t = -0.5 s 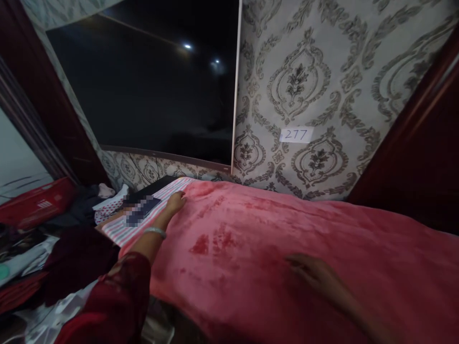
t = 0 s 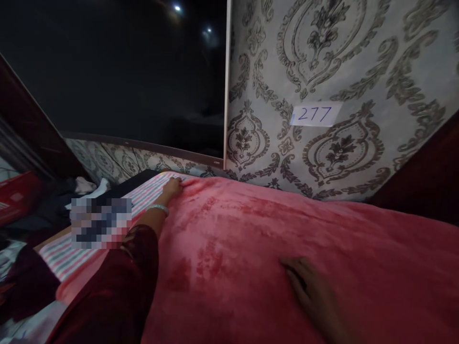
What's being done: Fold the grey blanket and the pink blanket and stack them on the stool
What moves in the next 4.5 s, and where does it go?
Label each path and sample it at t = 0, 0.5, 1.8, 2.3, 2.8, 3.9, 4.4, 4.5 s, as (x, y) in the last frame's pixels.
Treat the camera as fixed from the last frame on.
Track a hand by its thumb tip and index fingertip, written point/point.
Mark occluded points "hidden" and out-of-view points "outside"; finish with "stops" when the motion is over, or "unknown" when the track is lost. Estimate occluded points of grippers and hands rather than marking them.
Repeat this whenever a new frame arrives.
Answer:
pink fleece blanket: (294, 263) (294, 259) (290, 259) (276, 254) (260, 248) (285, 244) stops
left hand: (183, 189)/(184, 183) (192, 198)/(193, 194) (187, 175)/(184, 173) unknown
right hand: (291, 270)/(278, 265) (290, 270)/(280, 265) (290, 266)/(280, 261) (290, 267)/(278, 261) (285, 258)/(277, 252) unknown

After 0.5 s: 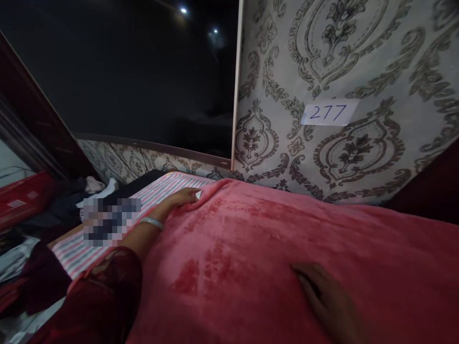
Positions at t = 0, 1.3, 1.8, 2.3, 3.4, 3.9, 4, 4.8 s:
pink fleece blanket: (305, 263) (299, 262) (285, 257) (269, 250) (295, 247) (296, 250) (296, 250) (301, 258)
left hand: (199, 198)/(200, 193) (193, 175)/(190, 172) unknown
right hand: (302, 275)/(290, 269) (302, 271)/(291, 265) (302, 271)/(288, 265) (296, 262)/(287, 255) unknown

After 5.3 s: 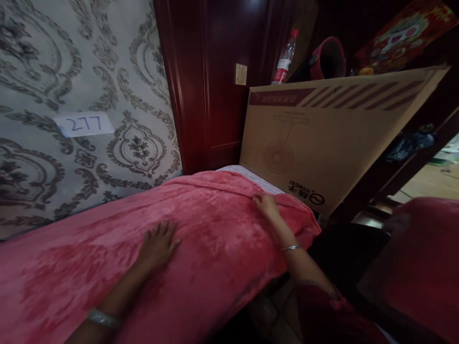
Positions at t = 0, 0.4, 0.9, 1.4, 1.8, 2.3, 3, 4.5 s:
pink fleece blanket: (140, 260) (156, 248) (145, 247) (143, 253) (141, 257) (142, 256) (142, 254) (133, 254)
left hand: (176, 239)/(176, 223) (203, 227)/(203, 213) (205, 230)/(204, 214) (205, 231)/(205, 214) (207, 232)/(206, 214) (206, 230)/(205, 213) (206, 229)/(205, 213) (203, 239)/(204, 225)
right hand: (254, 200)/(253, 196) (237, 175)/(234, 172) (225, 170)/(223, 170) unknown

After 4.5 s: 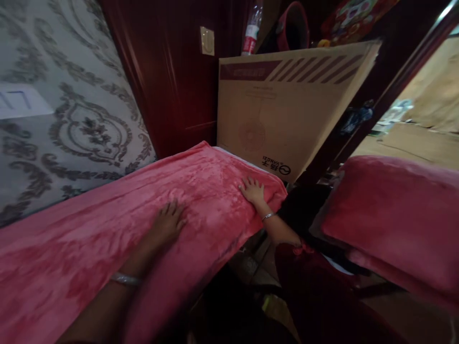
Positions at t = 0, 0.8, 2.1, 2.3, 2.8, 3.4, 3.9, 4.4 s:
pink fleece blanket: (111, 247) (87, 276) (140, 267) (142, 262) (143, 261) (145, 259) (143, 260) (151, 259)
left hand: (185, 220)/(185, 207) outside/(128, 321) unknown
right hand: (240, 186)/(243, 180) (255, 218)/(256, 209) (216, 258)/(205, 249) (199, 286)/(190, 272) (181, 299)/(189, 298) (175, 317)/(184, 320) (154, 313)/(160, 309) (142, 304)/(153, 304)

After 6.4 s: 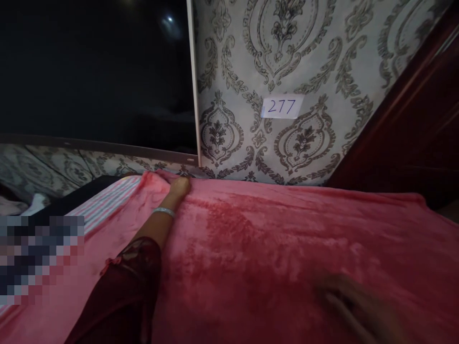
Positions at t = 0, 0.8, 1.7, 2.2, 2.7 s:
pink fleece blanket: (265, 263) (257, 249) (254, 243) (254, 238) (265, 232)
left hand: (188, 185)/(189, 182) (211, 181)/(209, 179) (229, 188)/(227, 181) (230, 193)/(230, 184) (258, 190)/(253, 190)
right hand: (330, 301)/(317, 289) (299, 195)/(297, 194) (309, 190)/(310, 191) (307, 189)/(306, 189) (427, 211)/(415, 197)

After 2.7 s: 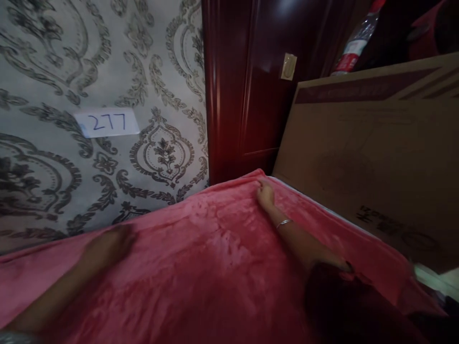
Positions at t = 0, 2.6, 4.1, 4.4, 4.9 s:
pink fleece blanket: (161, 277) (157, 298) (177, 275) (171, 267) (159, 270)
left hand: (131, 235)/(133, 233) (210, 226)/(202, 212) (213, 226)/(209, 211) (213, 223)/(210, 210) (215, 261)/(214, 245)
right hand: (260, 189)/(256, 181) (275, 180)/(278, 180) (315, 205)/(318, 207) (331, 213)/(334, 216) (379, 235)/(376, 235)

